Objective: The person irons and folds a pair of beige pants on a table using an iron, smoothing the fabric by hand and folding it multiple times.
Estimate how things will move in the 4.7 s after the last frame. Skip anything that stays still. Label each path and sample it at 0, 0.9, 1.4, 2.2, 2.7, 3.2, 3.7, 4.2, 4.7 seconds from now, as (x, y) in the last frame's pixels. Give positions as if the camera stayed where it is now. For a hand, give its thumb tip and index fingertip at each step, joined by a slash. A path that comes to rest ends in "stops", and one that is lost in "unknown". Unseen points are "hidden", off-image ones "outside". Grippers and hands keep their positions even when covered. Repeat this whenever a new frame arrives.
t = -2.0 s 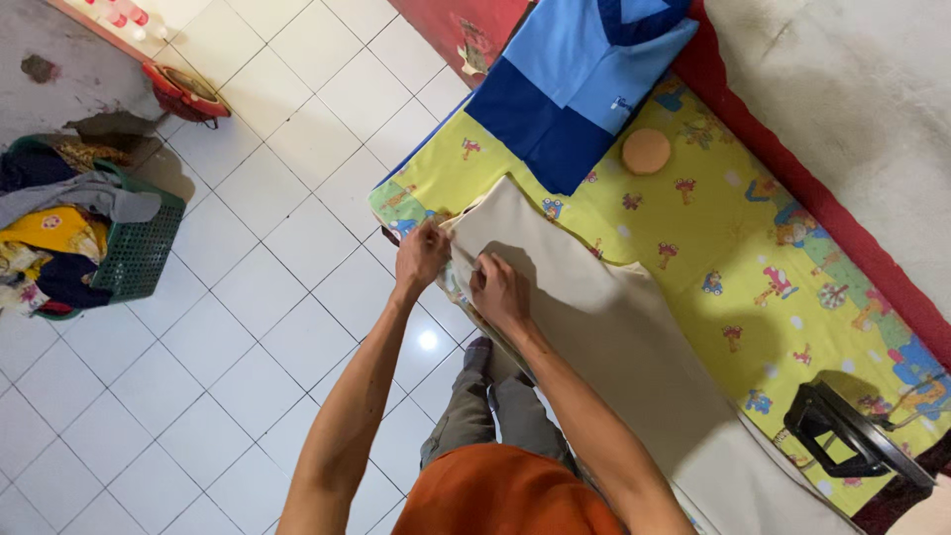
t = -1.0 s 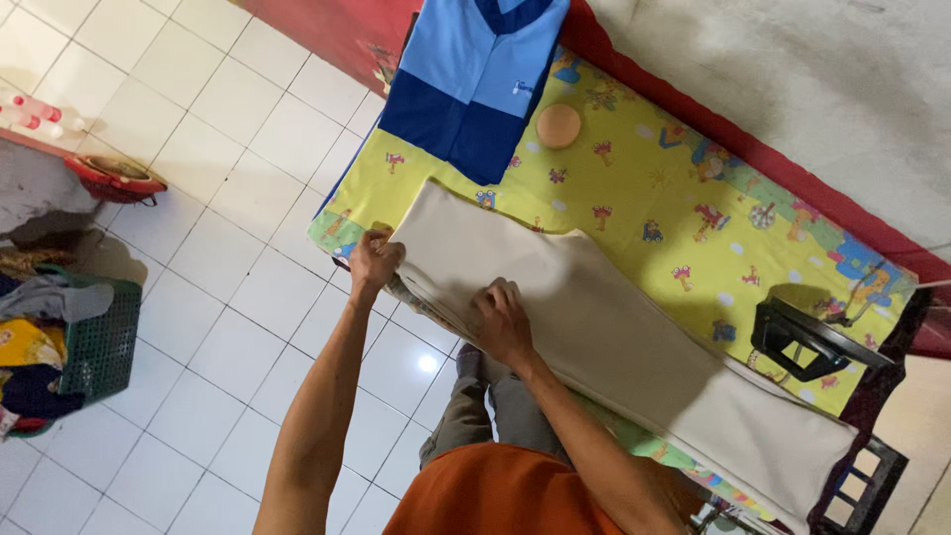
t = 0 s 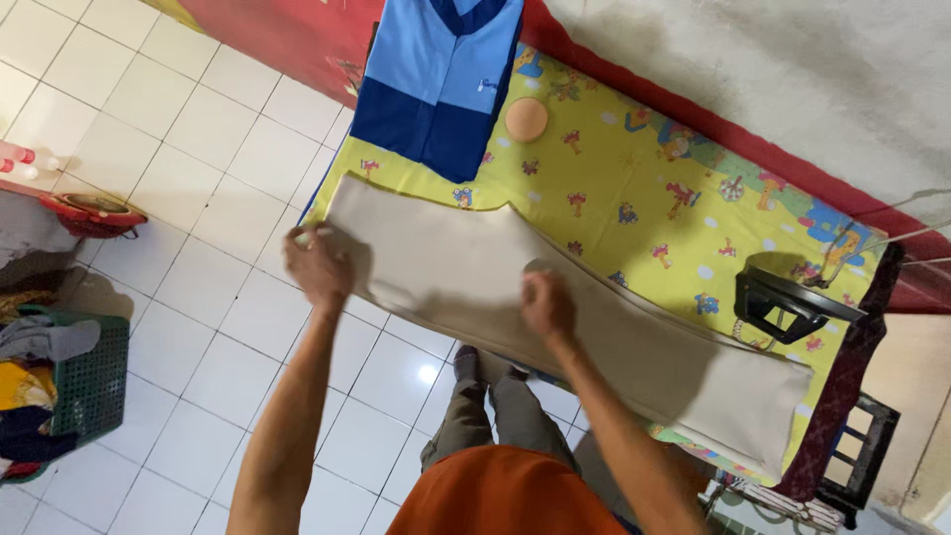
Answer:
beige pants: (557, 305) (550, 304) (576, 321) (585, 325) (590, 329) (594, 327) (604, 327) (607, 329) (587, 325)
left hand: (342, 255)/(327, 230) (510, 320)/(521, 314) (623, 288)/(634, 283) (665, 324)/(668, 318) (669, 326)/(669, 317) (668, 322)/(671, 313) (622, 287)/(621, 279) (620, 289)/(619, 277) (700, 346)/(705, 331)
right hand: (525, 281)/(528, 276) (579, 261)/(585, 256) (668, 312)/(670, 310) (699, 348)/(704, 340) (729, 366)/(734, 351) (747, 364)/(751, 356) (748, 358)/(749, 357) (790, 416)/(804, 407) (802, 423)/(810, 428)

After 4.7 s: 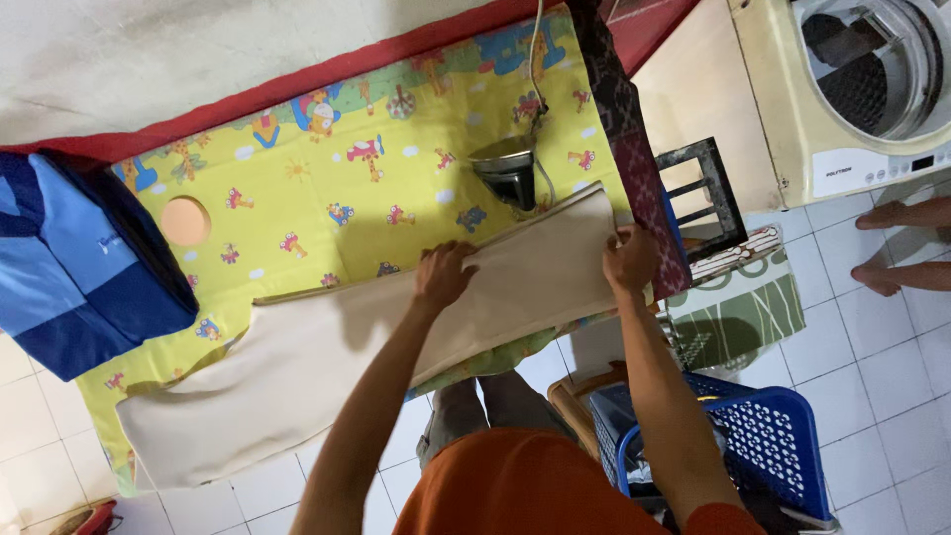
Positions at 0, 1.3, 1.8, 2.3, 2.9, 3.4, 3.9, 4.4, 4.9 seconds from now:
beige pants: (383, 334) (366, 337) (342, 352) (287, 380) (259, 415) (235, 431) (247, 431) (274, 408) (289, 395)
left hand: (476, 267)/(472, 250) (385, 292)/(380, 274) (264, 328)/(264, 310) (205, 400)/(198, 385) (181, 497)/(177, 497) (161, 501)/(152, 507) (188, 497)/(157, 487) (244, 456)/(195, 422) (240, 453)/(194, 418)
right hand: (614, 238)/(622, 236) (495, 302)/(486, 289) (345, 292)/(340, 288) (251, 352)/(241, 346) (152, 473)/(142, 481) (163, 472)/(139, 471) (202, 489)/(169, 484) (234, 380)/(229, 369) (265, 398)/(248, 387)

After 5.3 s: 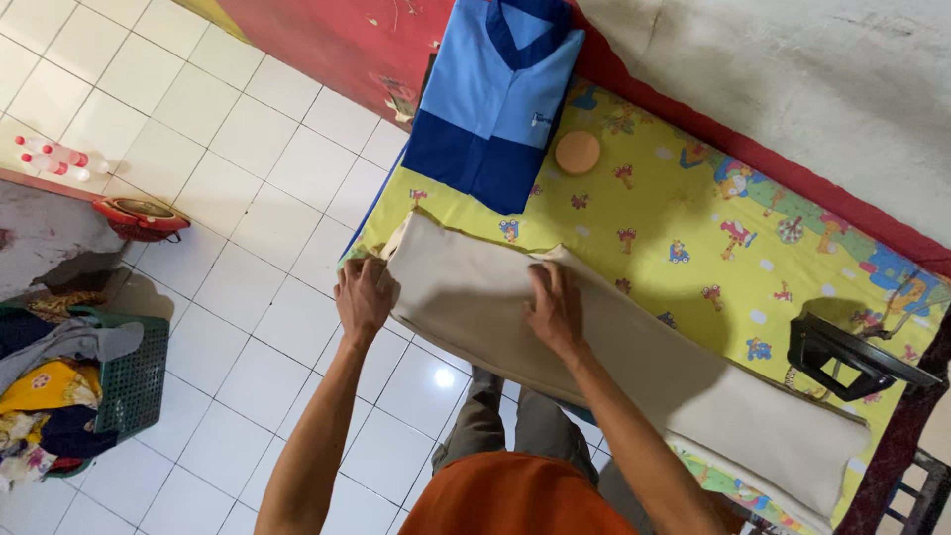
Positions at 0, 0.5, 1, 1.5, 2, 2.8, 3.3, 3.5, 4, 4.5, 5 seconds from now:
black clothes iron: (847, 360) (847, 360) (847, 360) (884, 355) (799, 285) (763, 340) (718, 328) (645, 304) (610, 292) (708, 349) (803, 393)
left hand: (390, 287)/(381, 264) (400, 310)/(380, 282) (591, 345)/(609, 337) (651, 395)/(660, 398) (583, 324)/(588, 320) (654, 291)/(653, 278) (588, 274)/(591, 262) (545, 268)/(546, 250) (512, 278)/(518, 242) (593, 298)/(604, 287) (679, 340)/(692, 326)
right hand: (528, 306)/(532, 270) (443, 345)/(435, 321) (653, 353)/(661, 340) (853, 375)/(864, 381) (801, 287)/(803, 299) (734, 330)/(756, 339) (690, 321)/(712, 335) (613, 303)/(633, 297) (581, 288)/(603, 290) (678, 344)/(701, 348) (774, 384)/(795, 381)

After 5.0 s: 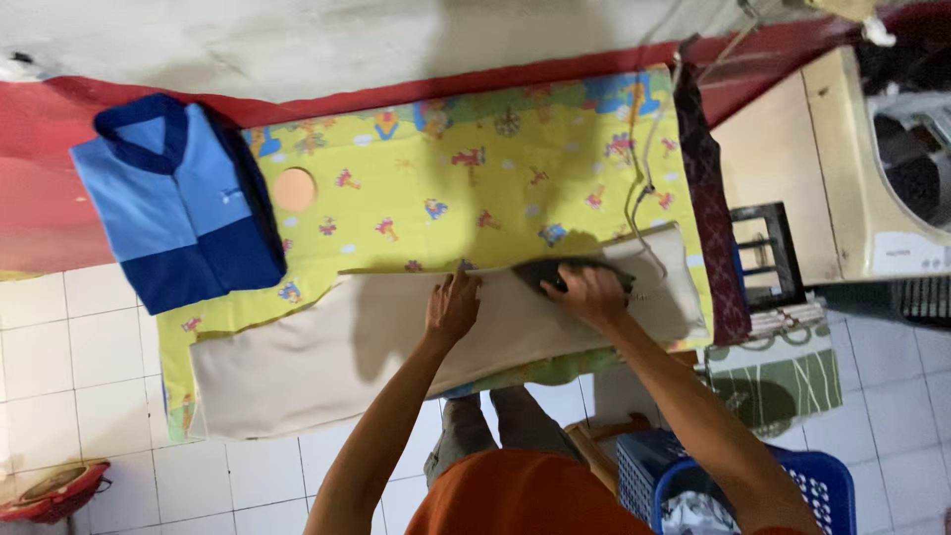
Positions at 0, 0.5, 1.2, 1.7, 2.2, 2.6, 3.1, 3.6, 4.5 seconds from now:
black clothes iron: (574, 278) (632, 262) (554, 326) (545, 341) (491, 356) (447, 378) (406, 389) (445, 391) (630, 332)
left hand: (475, 302)/(476, 283) (510, 320)/(497, 273) (454, 332)/(461, 306) (450, 333)/(454, 302) (394, 356)/(405, 332) (373, 368)/(395, 338) (375, 355)/(396, 332) (384, 354)/(401, 330) (508, 360)/(520, 320)
right hand: (543, 290)/(565, 272) (605, 272)/(625, 260) (529, 348)/(549, 330) (524, 361)/(547, 345) (472, 373)/(496, 359) (432, 399)/(450, 375) (392, 411)/(416, 390) (426, 408)/(452, 391) (607, 348)/(619, 320)

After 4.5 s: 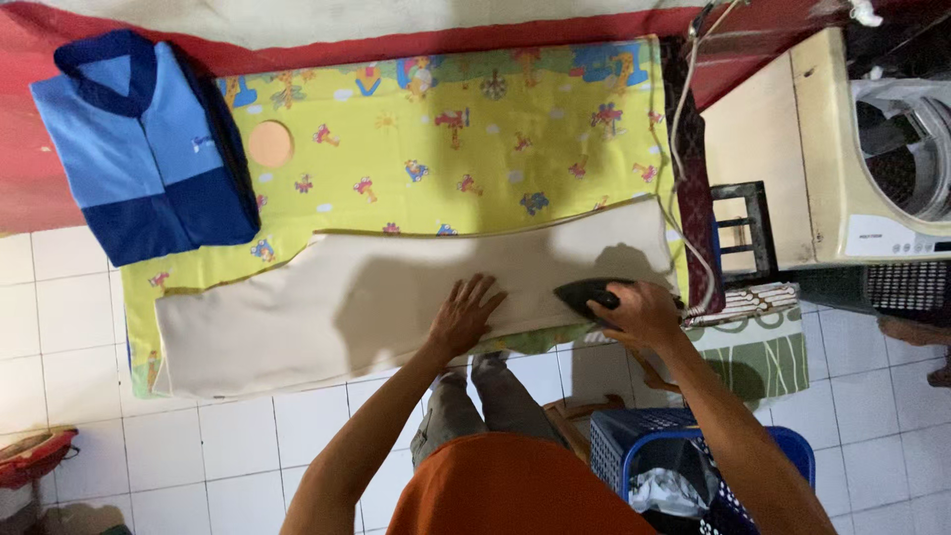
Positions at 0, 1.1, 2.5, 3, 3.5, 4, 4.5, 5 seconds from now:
beige pants: (416, 300) (416, 300) (416, 300) (422, 320) (434, 317) (429, 315) (419, 307) (404, 312)
black clothes iron: (612, 302) (573, 133) (572, 163) stops
left hand: (491, 330)/(504, 290) (495, 331)/(496, 278) (341, 347)/(354, 339) (205, 401)/(177, 393) (219, 402)/(185, 391) (262, 367)/(246, 353) (170, 366)/(136, 365) (185, 364)/(156, 366)
right hand: (589, 318)/(603, 292) (575, 151)/(571, 154) (398, 312)/(397, 301) (268, 390)/(252, 374) (203, 392)/(221, 379) (258, 333)/(275, 339) (268, 349)/(274, 337) (220, 413)/(218, 370)

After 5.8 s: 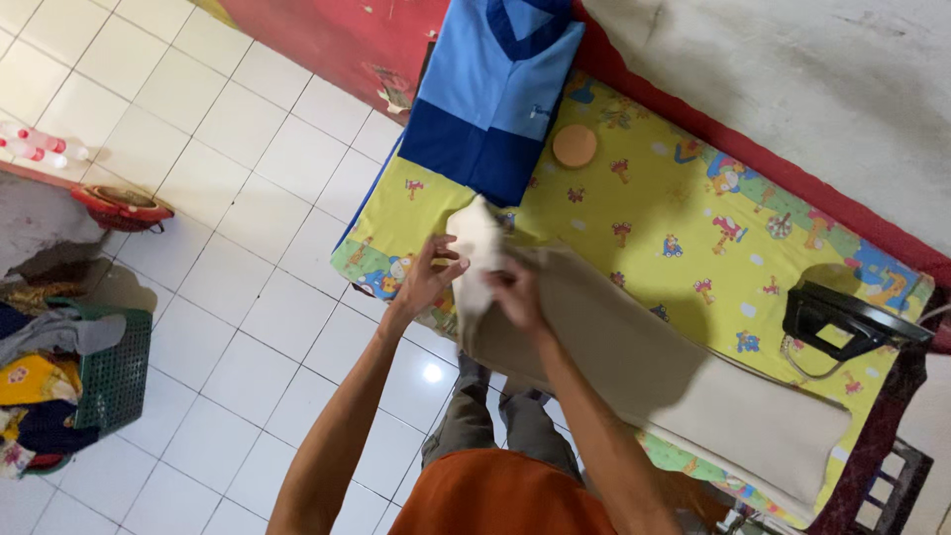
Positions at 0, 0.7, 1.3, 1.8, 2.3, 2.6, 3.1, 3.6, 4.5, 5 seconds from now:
beige pants: (612, 345) (603, 346) (605, 347) (606, 339) (595, 328) (595, 328) (611, 343) (621, 348) (587, 328) (544, 311)
left hand: (462, 265)/(451, 242) (381, 263)/(390, 277) (393, 260)/(395, 257) (458, 268)/(460, 253) (651, 371)/(662, 367) (659, 367)/(670, 365) (701, 387)/(705, 382) (777, 439)/(794, 433) (725, 361)/(717, 355) (620, 319)/(616, 310)
right hand: (486, 277)/(485, 268) (518, 246)/(513, 250) (446, 274)/(440, 278) (520, 315)/(518, 309) (687, 394)/(680, 390) (771, 444)/(764, 442) (822, 463)/(840, 463) (824, 466)/(831, 471) (757, 398)/(752, 403) (628, 355)/(638, 344)

